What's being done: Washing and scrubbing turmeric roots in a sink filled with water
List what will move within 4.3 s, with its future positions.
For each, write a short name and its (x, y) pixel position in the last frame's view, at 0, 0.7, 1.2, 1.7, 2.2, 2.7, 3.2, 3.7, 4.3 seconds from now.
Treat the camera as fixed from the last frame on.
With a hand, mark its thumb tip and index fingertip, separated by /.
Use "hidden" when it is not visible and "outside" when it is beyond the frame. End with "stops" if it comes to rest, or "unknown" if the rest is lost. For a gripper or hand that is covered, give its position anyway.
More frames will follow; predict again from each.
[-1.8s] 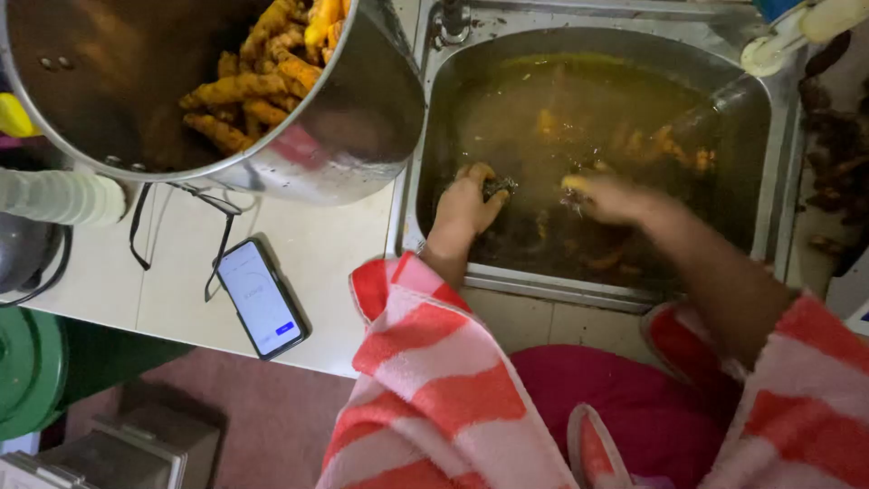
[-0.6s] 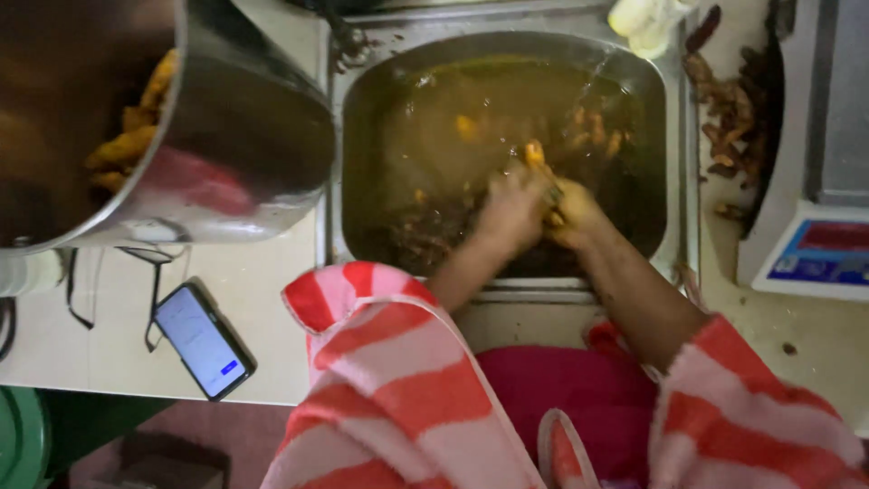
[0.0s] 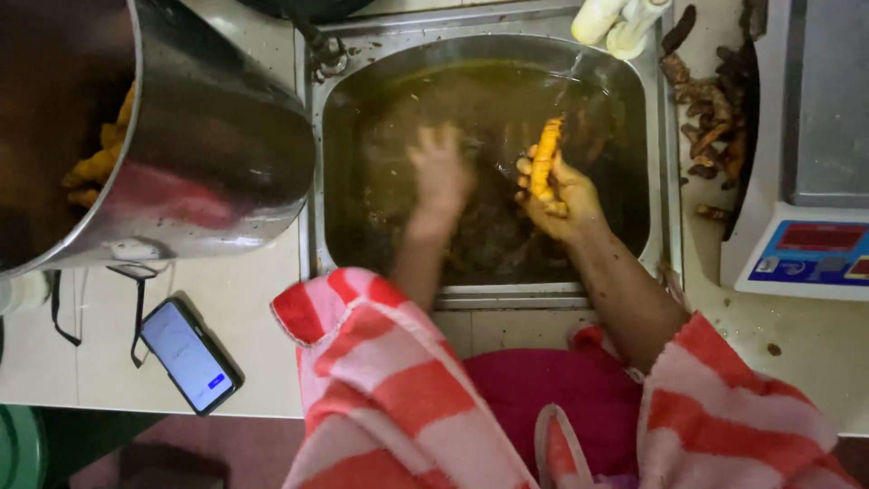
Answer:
steel wool scrubber: (528, 158) (526, 142) (538, 162) (551, 183) hidden hidden hidden hidden hidden
large orange turmeric root: (545, 159) (527, 194) (536, 178) (508, 155) (505, 155) (528, 169) (523, 183) (520, 184) (416, 115)
left hand: (467, 162)/(457, 127) (519, 154)/(517, 135) (486, 130)/(472, 113) (555, 191)/(552, 171) (541, 185)/(546, 164) (439, 187)/(439, 160) (496, 155)/(487, 144) (463, 159)/(444, 154) (409, 203)/(392, 211)
right hand: (558, 152)/(531, 150) (531, 152)/(522, 177) (534, 147)/(515, 163) (541, 141)/(535, 161) (556, 159)/(539, 149) (509, 198)/(514, 161) (500, 197)/(512, 187) (506, 201)/(524, 177) (414, 134)/(397, 76)

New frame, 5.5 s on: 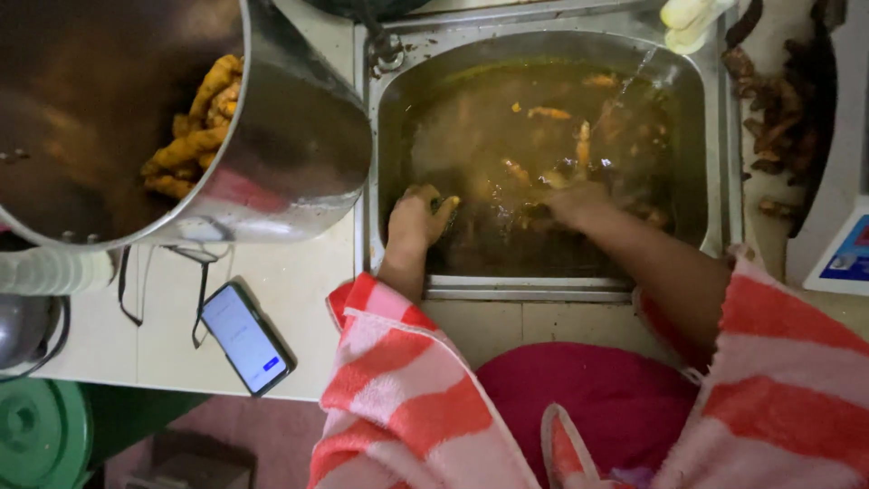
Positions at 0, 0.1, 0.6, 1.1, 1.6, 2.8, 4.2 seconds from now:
steel wool scrubber: (436, 205) (437, 207) (460, 222) (586, 160) (574, 157) hidden (592, 167)
left hand: (456, 201)/(440, 200) (457, 202)/(441, 202) (470, 195)/(460, 195) (574, 171)/(569, 150) (579, 154)/(572, 138) (595, 181)/(578, 183) (583, 176)/(578, 151)
right hand: (554, 208)/(558, 211) (548, 221)/(555, 213) (592, 144)/(608, 197) (579, 161)/(567, 190) (616, 143)/(575, 136) (603, 141)/(576, 128) (584, 152)/(570, 166)

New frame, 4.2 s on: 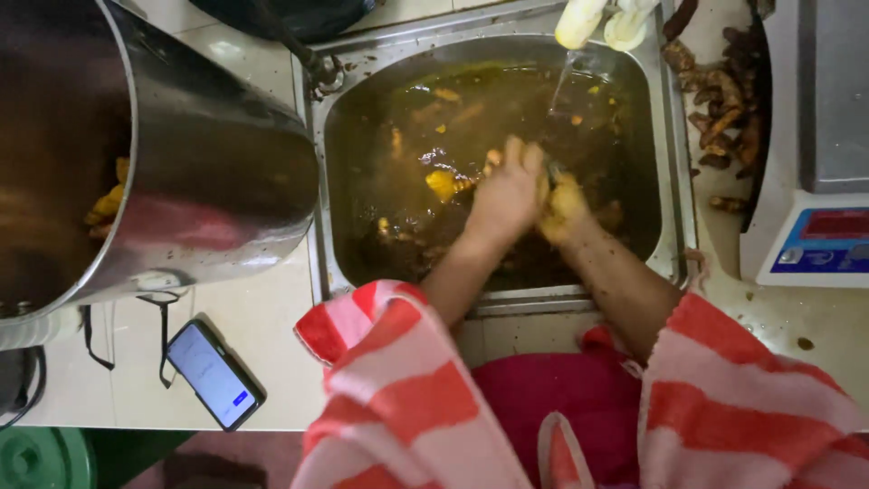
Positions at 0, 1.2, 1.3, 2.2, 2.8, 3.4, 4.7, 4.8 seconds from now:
steel wool scrubber: (549, 171) (552, 185) hidden hidden hidden hidden (457, 178) (457, 179)
left hand: (540, 181)/(534, 156) (555, 202)/(551, 176) (548, 178)/(545, 165) (462, 192)/(461, 167) (564, 170)/(560, 157) (457, 177)/(439, 151) (469, 178)/(453, 164) (470, 180)/(453, 165)
right hand: (537, 158)/(524, 174) (552, 154)/(525, 155) (552, 157)/(524, 158) (564, 142)/(537, 130) (555, 150)/(543, 160) (578, 134)/(548, 135) (484, 98)/(487, 87) (479, 119)/(481, 107)

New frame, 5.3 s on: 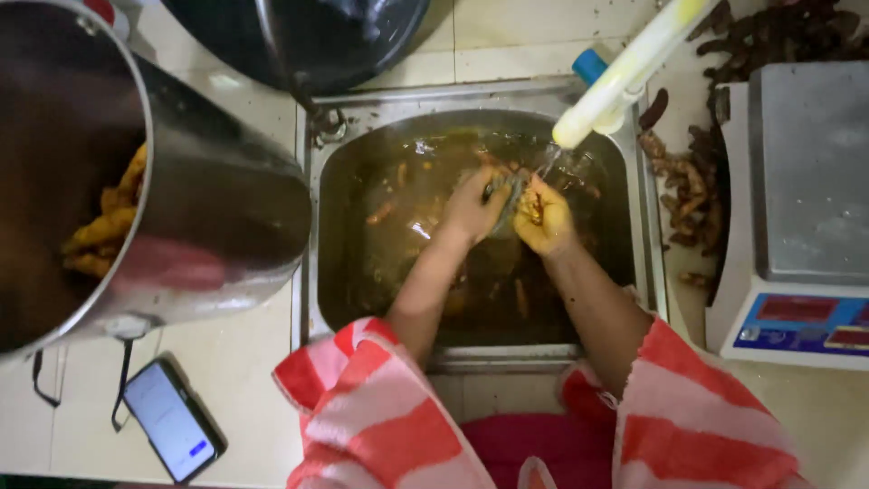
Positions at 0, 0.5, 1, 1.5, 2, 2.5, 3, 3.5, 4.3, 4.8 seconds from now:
steel wool scrubber: (504, 192) (517, 204) (531, 218) (544, 231) (506, 207) (443, 190) (493, 210) (523, 236) (441, 232) (485, 230)
small knobby turmeric root: (535, 208) (522, 232) (528, 213) (525, 220) (521, 227) (528, 226) (524, 229) (526, 255) hidden hidden
left hand: (510, 185)/(506, 177) (511, 215)/(500, 189) (480, 200)/(478, 184) (539, 235)/(550, 226) (503, 216)/(505, 187) (447, 236)/(449, 196) (488, 210)/(488, 201) (517, 247)/(528, 224) (448, 243)/(449, 223) (488, 206)/(487, 199)
right hand: (525, 158)/(521, 179) (537, 195)/(501, 194) (551, 194)/(518, 190) (538, 190)/(504, 200) (543, 195)/(507, 198) (514, 204)/(504, 193) (512, 208)/(501, 203) (523, 220)/(518, 221) (466, 238)/(459, 215) (496, 216)/(498, 208)

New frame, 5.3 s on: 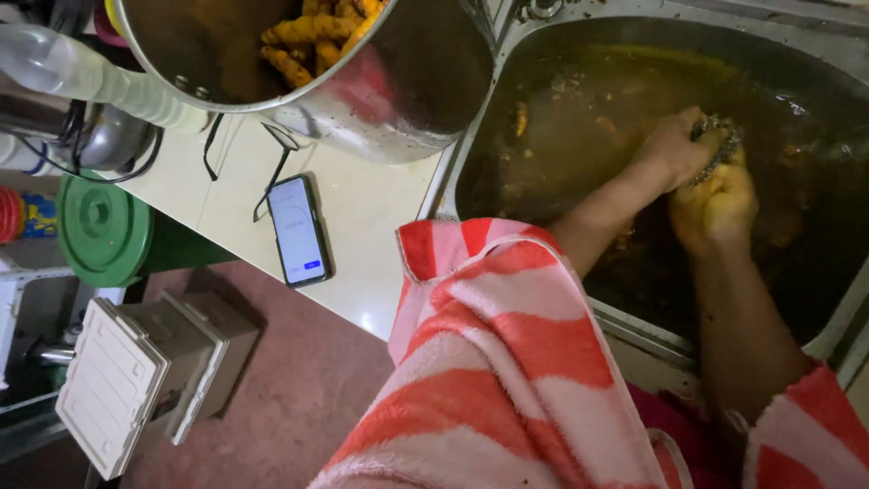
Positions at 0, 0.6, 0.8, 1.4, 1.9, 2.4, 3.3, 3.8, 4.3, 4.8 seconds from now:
steel wool scrubber: (714, 144) (679, 161) (587, 130) (671, 154) (671, 171) (671, 187) (655, 152) (675, 172) (673, 195) (675, 183)
long slender turmeric root: (671, 181) (729, 143) (718, 172) (662, 190) (668, 184) (678, 180) (695, 171) (673, 201) (700, 183) (704, 172)
left hand: (723, 129)/(710, 130) (674, 173)/(686, 153) (584, 176)/(598, 144) (653, 154)/(675, 143) (623, 160)/(645, 155) (668, 196)/(686, 173) (649, 161)/(662, 143) (679, 178)/(692, 157) (661, 193)/(682, 188) (664, 164)/(673, 155)
right hand: (707, 169)/(721, 130) (721, 148)/(722, 141) (691, 174)/(706, 167) (655, 183)/(664, 173) (661, 188)/(667, 177) (648, 194)/(664, 178) (679, 180)/(685, 167) (689, 178)/(681, 175) (697, 172)/(687, 175) (705, 164)/(698, 168)

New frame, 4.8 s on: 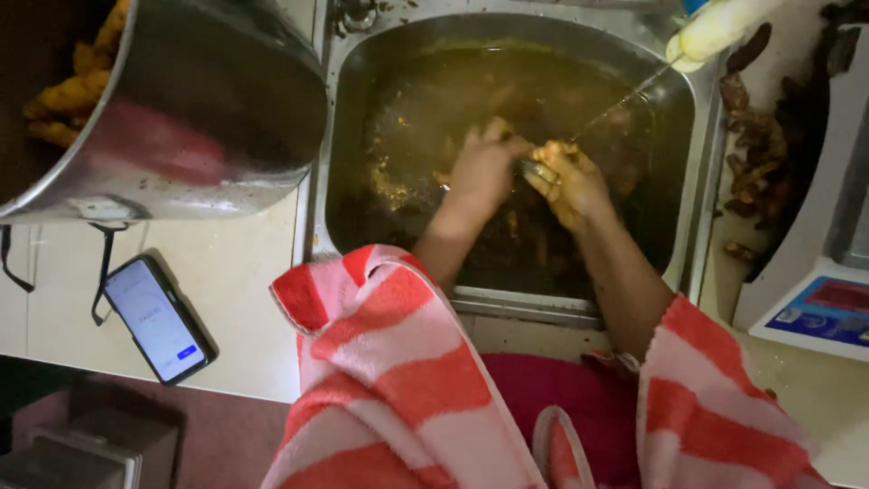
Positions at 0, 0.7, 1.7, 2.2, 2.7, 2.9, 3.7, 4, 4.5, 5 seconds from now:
steel wool scrubber: (534, 170) (496, 160) (481, 149) (528, 157) (519, 153) (509, 147) (458, 137) (520, 161) (516, 157) (528, 166)
long slender turmeric root: (555, 153) (528, 166) (526, 167) (534, 175) (526, 171) (522, 165) (532, 154) (537, 174) (535, 166) (538, 186)
left hand: (520, 155)/(525, 145) (507, 170)/(520, 153) (476, 160)/(491, 131) (510, 157)/(530, 146) (500, 157)/(521, 143) (495, 150)/(513, 137) (458, 150)/(460, 128) (511, 163)/(524, 150) (505, 148)/(508, 139) (521, 161)/(529, 146)
right hand: (554, 147)/(551, 150) (539, 160)/(528, 157) (534, 162)/(523, 170) (531, 173)/(522, 163) (521, 181)/(515, 167) (518, 178)/(517, 167) (538, 164)/(534, 171) (534, 167)/(535, 183) (536, 164)/(544, 179) (538, 167)/(536, 186)

